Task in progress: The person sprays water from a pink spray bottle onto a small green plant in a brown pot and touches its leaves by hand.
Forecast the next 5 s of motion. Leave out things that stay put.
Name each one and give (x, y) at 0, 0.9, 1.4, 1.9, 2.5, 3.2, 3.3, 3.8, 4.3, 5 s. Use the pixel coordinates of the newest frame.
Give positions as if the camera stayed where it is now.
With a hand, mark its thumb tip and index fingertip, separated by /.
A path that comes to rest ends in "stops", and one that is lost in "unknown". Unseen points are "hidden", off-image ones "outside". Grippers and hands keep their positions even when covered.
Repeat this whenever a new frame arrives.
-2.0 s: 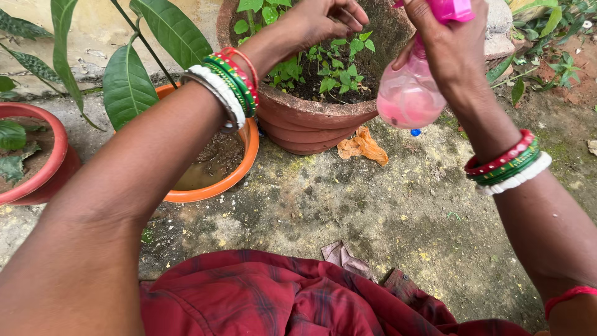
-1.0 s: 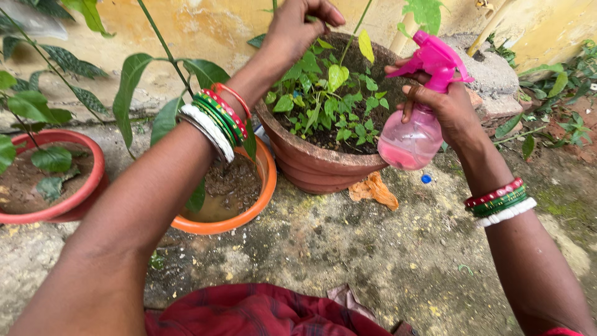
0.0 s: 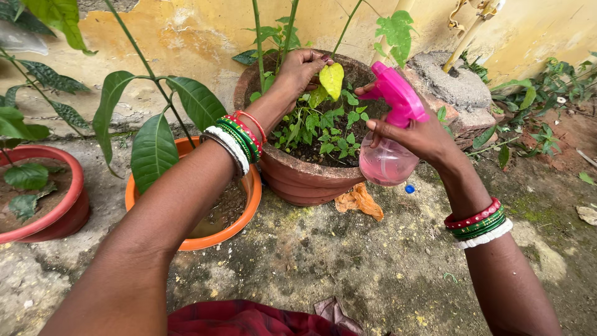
pink spray bottle: (393, 133) (378, 126) (382, 126) (382, 127) (378, 127) (373, 126) (372, 128) (363, 128) (356, 135) (341, 143)
left hand: (327, 63)/(329, 66) (322, 60)/(326, 51) (321, 57)/(326, 42) (325, 53)/(327, 37) (318, 57)/(315, 46) (287, 61)/(282, 54) (289, 61)/(280, 63) (295, 56)/(289, 58) (289, 50)/(286, 58) (274, 64)/(270, 74)
right hand: (368, 126)/(369, 79) (354, 103)/(358, 93) (360, 105)/(365, 93) (361, 105)/(366, 97) (356, 106)/(361, 90) (347, 109)/(353, 89) (346, 110)/(350, 86) (332, 110)/(340, 96) (317, 122)/(322, 91) (302, 142)/(304, 107)

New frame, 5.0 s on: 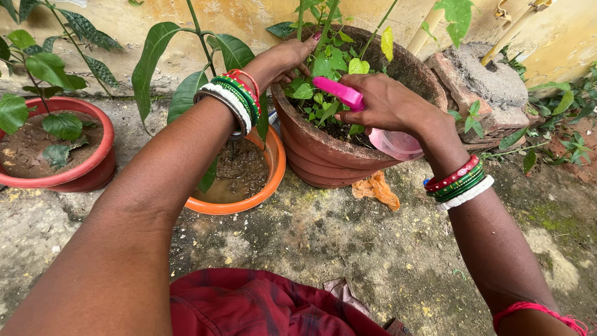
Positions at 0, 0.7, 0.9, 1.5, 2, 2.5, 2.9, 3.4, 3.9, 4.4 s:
pink spray bottle: (378, 123) (383, 121) (409, 116) (403, 141) (395, 141) (431, 139) (455, 135) (474, 127) (493, 129) (495, 141)
left hand: (313, 39)/(305, 51) (314, 38)/(304, 60) (316, 41)/(306, 57) (323, 44)/(313, 47) (323, 42)/(312, 48) (355, 29)/(335, 37) (373, 27)/(356, 42) (369, 8)/(373, 9) (428, 41)/(414, 18) (397, 42)/(404, 44)
right hand: (338, 118)/(343, 84) (344, 110)/(354, 89) (372, 95)/(371, 83) (364, 119)/(367, 108) (356, 116)/(371, 121) (396, 112)/(400, 92) (417, 103)/(425, 100) (443, 92)/(447, 85) (464, 93)/(466, 80) (463, 106)/(464, 100)

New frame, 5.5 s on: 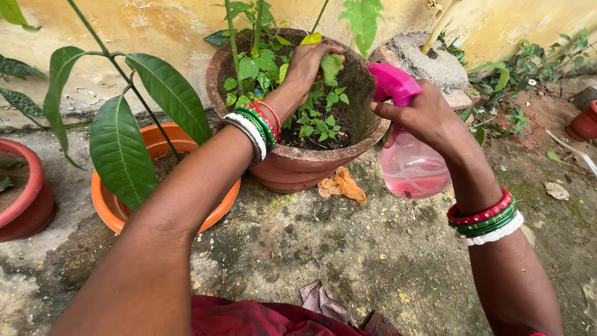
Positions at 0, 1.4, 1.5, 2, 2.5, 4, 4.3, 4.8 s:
pink spray bottle: (409, 136) (394, 138) (395, 138) (396, 136) (401, 135) (436, 123) (431, 124) (419, 124)
left hand: (325, 46)/(340, 54) (324, 48)/(338, 54) (324, 48)/(338, 56) (324, 49)/(331, 45) (335, 54)/(333, 56) outside (336, 5)/(350, 10) (340, 11)/(343, 14)
right hand: (375, 109)/(378, 103) (364, 107)/(377, 114) (366, 108)/(379, 116) (367, 106)/(377, 111) (370, 103)/(380, 110) (402, 84)/(406, 75) (399, 86)/(403, 79) (390, 79)/(397, 88)

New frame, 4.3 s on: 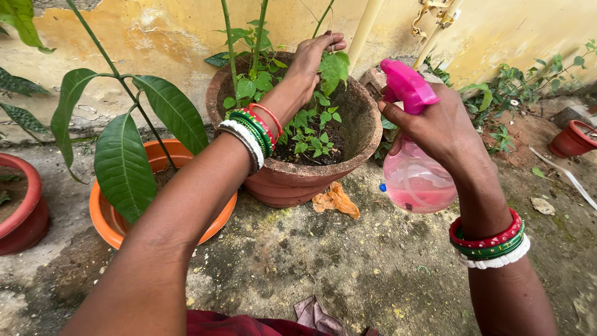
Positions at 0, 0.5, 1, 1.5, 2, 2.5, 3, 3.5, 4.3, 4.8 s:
pink spray bottle: (416, 143) (405, 142) (404, 142) (402, 144) (398, 146) (403, 144) (406, 144) (405, 147) (400, 152) (400, 152)
right hand: (385, 108)/(389, 102) (377, 102)/(384, 109) (374, 103)/(381, 108) (372, 103)/(382, 105) (365, 106)/(373, 91) (373, 105)/(386, 109) (374, 100)/(388, 103) (373, 108)/(385, 112) (366, 116)/(379, 121) (365, 117)/(377, 120)

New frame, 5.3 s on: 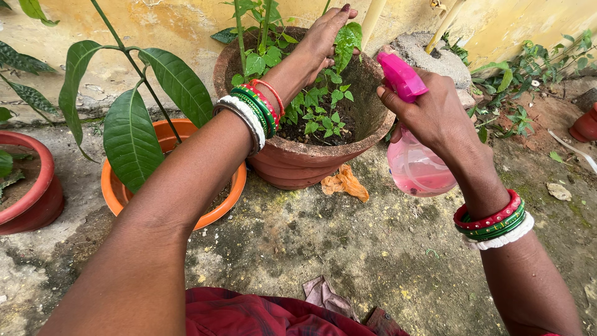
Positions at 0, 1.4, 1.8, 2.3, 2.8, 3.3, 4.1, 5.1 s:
pink spray bottle: (416, 131) (414, 131) (417, 130) (403, 117) (360, 96) (370, 108) (368, 107) (478, 105)
left hand: (344, 11)/(357, 18) (341, 14)/(353, 8) outside outside outside outside outside (382, 11)/outside
right hand: (380, 92)/(391, 95) (379, 92)/(394, 91) (380, 90)/(391, 88) (371, 75)/(379, 70) (336, 64)/(355, 27) (357, 109)/(372, 32) (351, 104)/(360, 54) (460, 93)/(493, 3)

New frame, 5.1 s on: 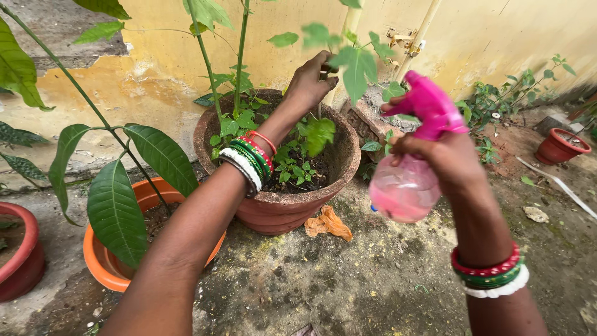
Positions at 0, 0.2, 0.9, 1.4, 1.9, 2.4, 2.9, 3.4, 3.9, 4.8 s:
pink spray bottle: (417, 154) (442, 159) (424, 171) (421, 176) (417, 168) (410, 155) (415, 162) (411, 160) (408, 163) (412, 155)
left hand: (336, 80)/(334, 62) (332, 79)/(329, 64) (323, 58)/(320, 57) (321, 61)/(315, 57) (323, 61)/(316, 57) (320, 53)/(313, 47) (311, 48)/(302, 47) (310, 47)/(301, 47) (312, 46)/(301, 48) (317, 49)/(304, 50)
right hand: (401, 145)/(411, 76) (418, 146)/(421, 75) (390, 148)/(382, 122) (383, 152)/(374, 109) (376, 136)/(380, 128) (375, 122)/(377, 112) (379, 128)/(383, 121) (377, 124)/(386, 122) (371, 130)/(379, 121) (381, 115)/(390, 113)

